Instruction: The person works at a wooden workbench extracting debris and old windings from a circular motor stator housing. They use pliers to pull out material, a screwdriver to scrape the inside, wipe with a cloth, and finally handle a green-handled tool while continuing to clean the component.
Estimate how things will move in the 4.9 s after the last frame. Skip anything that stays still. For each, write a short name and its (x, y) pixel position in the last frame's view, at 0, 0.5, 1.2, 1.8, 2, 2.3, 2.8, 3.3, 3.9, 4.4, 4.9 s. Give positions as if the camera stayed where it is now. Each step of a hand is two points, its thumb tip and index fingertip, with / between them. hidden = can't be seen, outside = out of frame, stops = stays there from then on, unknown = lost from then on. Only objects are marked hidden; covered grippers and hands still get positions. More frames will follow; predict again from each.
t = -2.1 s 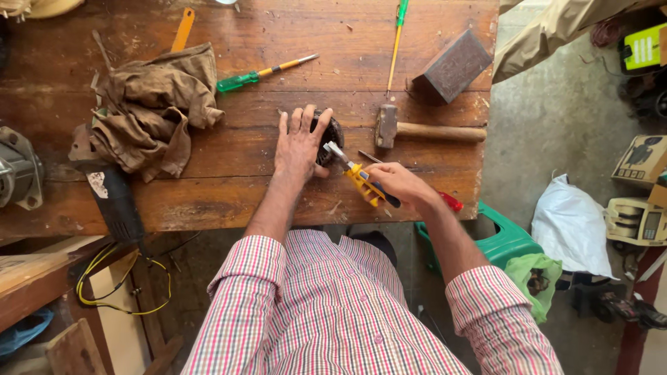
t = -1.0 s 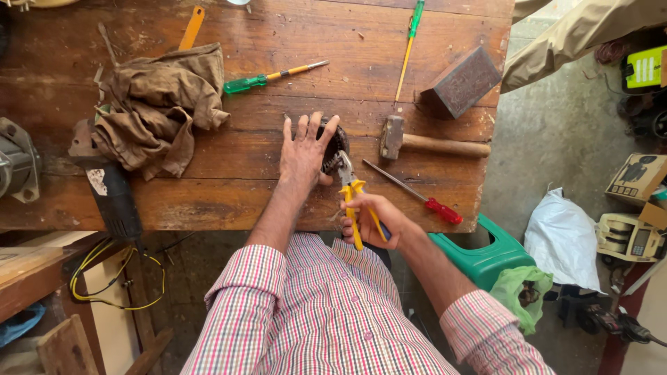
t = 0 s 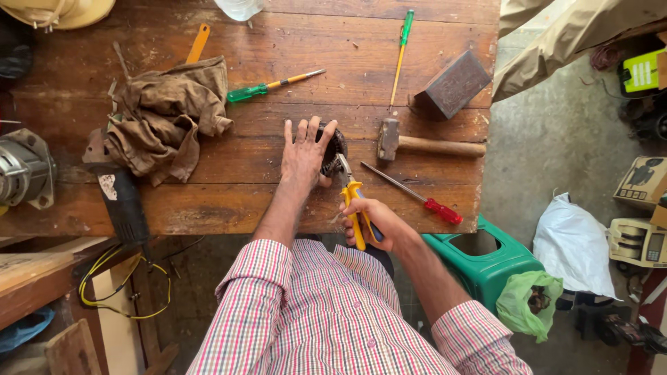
yellow-handled pliers: (352, 192) (349, 185) (341, 179) (350, 191) (350, 195) (336, 189) (401, 213) (374, 207) (332, 255) stops
brown cloth rag: (167, 118) (167, 118) (167, 118) (167, 118) (167, 118) (167, 118) (167, 118) (167, 118) (167, 118) (165, 111) (234, 164)
clump of old copper windings: hidden hidden hidden hidden hidden hidden (399, 144) (362, 163) (355, 167) stops
left hand: (324, 185)/(333, 120) (336, 183)/(334, 122) (327, 179)/(336, 119) (323, 179)/(336, 117) (321, 180)/(336, 120) (325, 172)/(339, 119) (331, 183)/(339, 116) (277, 157)/(261, 133) (308, 212)/(311, 188) (187, 131)/(147, 125) (176, 171)/(199, 150)
right hand: (346, 211)/(343, 208) (351, 213)/(344, 211) (342, 211)/(340, 216) (344, 212)/(343, 214) (340, 213)/(337, 213) (337, 211)/(335, 194) (414, 229)/(395, 210) (374, 218)/(387, 196) (319, 231)/(316, 201) (351, 257)/(351, 240) (297, 203)/(303, 157)

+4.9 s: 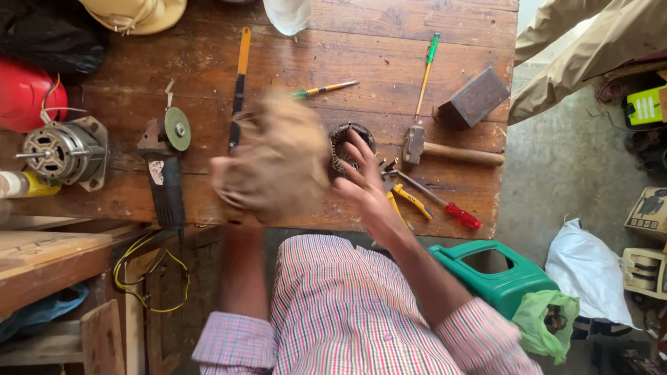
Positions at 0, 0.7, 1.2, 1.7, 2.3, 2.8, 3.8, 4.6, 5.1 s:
yellow-handled pliers: (397, 192) (397, 192) (397, 192) (397, 192) (397, 192) (400, 191) (411, 214) (422, 212) (420, 213)
brown cloth rag: (276, 158) (313, 177) (348, 232) (339, 229) (349, 225) (225, 163) (219, 168) stops
clump of old copper windings: (388, 168) (388, 168) (388, 168) (388, 168) (388, 168) (388, 168) (389, 166) (396, 166) (417, 168)
left hand: (228, 159)/(249, 142) (259, 199)/(288, 179) (313, 208)/(335, 182) (357, 213)/(364, 182) (368, 214)/(360, 186) (247, 174)/(218, 161) (382, 160)/(391, 152) (386, 168)/(393, 160) (403, 169)/(412, 152)
right hand: (337, 193)/(342, 154) (326, 177)/(324, 161) (290, 179)/(296, 144) (358, 124)/(366, 112) (386, 141)/(396, 133) (386, 198)/(408, 180) (405, 237)/(417, 233) (419, 227)/(432, 214) (424, 196)/(424, 178)

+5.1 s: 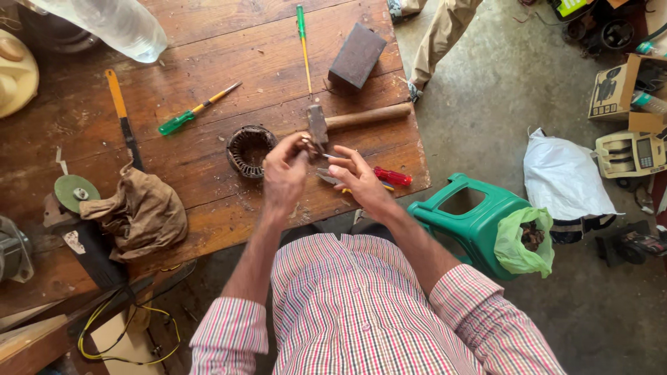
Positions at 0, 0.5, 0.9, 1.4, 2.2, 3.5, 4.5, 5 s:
red-handled screwdriver: (371, 170) (371, 170) (371, 170) (371, 170) (371, 170) (358, 163) (326, 184) (330, 184)
clump of old copper windings: (310, 148) (387, 191) (551, 250) hidden hidden hidden hidden hidden
left hand: (304, 152)/(306, 133) (384, 199)/(390, 178) (369, 209)/(368, 193) (294, 245)/(288, 237) (282, 255)/(277, 250) (278, 178)/(245, 131) (275, 173)/(243, 133) (273, 176)/(242, 134)
right hand: (335, 170)/(335, 152) (390, 193)/(381, 179) (535, 237)/(533, 231) (542, 274)/(551, 276) (464, 215)/(463, 212) (352, 171)/(351, 162) (313, 181)/(323, 180) (316, 181)/(322, 179)

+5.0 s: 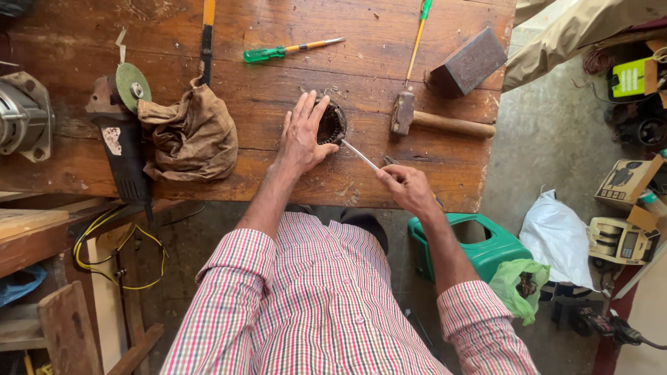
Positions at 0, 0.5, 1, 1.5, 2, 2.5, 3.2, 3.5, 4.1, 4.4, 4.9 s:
round motor stator: (323, 123) (322, 123) (322, 122) (321, 123) (310, 123) stops
red-handled screwdriver: (391, 180) (379, 187) (381, 183) (380, 182) (357, 193) (348, 200) (346, 192) (350, 190) (370, 219) (394, 190) (399, 145)
left hand: (337, 150)/(326, 95) (333, 152)/(326, 95) (334, 150)/(327, 98) (331, 153)/(328, 97) (315, 157)/(326, 104) (315, 154)/(325, 104) (319, 148)/(325, 99) (317, 147)/(323, 99) (318, 148)/(310, 127) (321, 145)/(314, 141) (320, 142)/(314, 135)
right hand: (379, 171)/(381, 171) (369, 179)/(371, 181) (371, 175)/(375, 176) (369, 175)/(370, 176) (351, 183)/(345, 191) (339, 183)/(336, 196) (336, 169)/(328, 179) (344, 166)/(327, 163) (363, 203)/(351, 195) (386, 195)/(391, 174) (409, 153)/(409, 148)

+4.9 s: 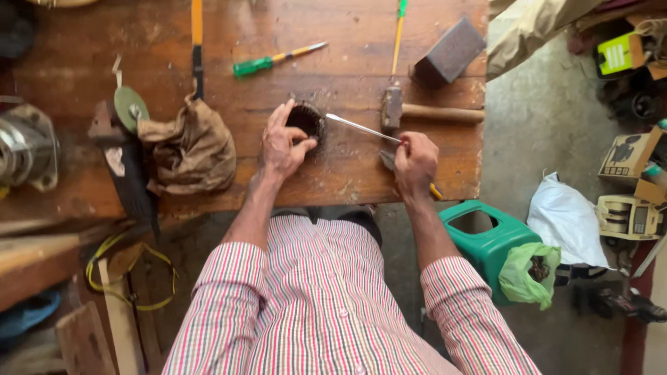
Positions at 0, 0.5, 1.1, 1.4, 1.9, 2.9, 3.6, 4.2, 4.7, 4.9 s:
yellow-handled pliers: (406, 175) (403, 176) (345, 182) (333, 174) (338, 166) (343, 164) (342, 171) (351, 156) (347, 166) (349, 168)
left hand: (314, 145)/(307, 138) (314, 155)/(306, 137) (310, 162)/(309, 145) (300, 154)/(289, 126) (310, 161)/(315, 95) (309, 163)/(316, 95) (308, 162)/(316, 93) (309, 159)/(318, 94) stops
right hand: (401, 146)/(401, 141) (398, 187)/(410, 179) (349, 195)/(340, 187) (342, 182)/(326, 180) (345, 170)/(335, 180) (344, 171)/(337, 185) (340, 185)/(334, 185) (346, 165)/(344, 179) (341, 179)/(353, 171) (345, 179)/(355, 167)

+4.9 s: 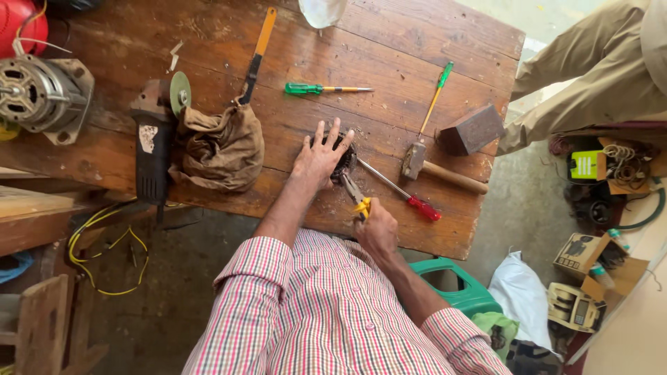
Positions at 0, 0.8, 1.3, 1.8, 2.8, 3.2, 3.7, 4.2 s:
yellow-handled pliers: (363, 206) (369, 222) (379, 228) (392, 207) stops
small strand of copper wire: hidden (337, 167) (366, 161) (370, 167) (461, 277) (475, 290) hidden hidden
left hand: (329, 185)/(351, 130) (344, 173)/(339, 171) (363, 145)/(367, 154) (376, 179)/(383, 187) (439, 270)/(436, 266) (456, 282)/(459, 277) (464, 311)/(485, 303) (320, 254)/(316, 240)
right hand: (356, 215)/(367, 206) (361, 230)/(364, 242) (370, 235)/(367, 244) (390, 219)/(401, 206) (466, 295)/(470, 281) (482, 299)/(470, 301) (533, 365)/(521, 361) (424, 342)/(417, 350)

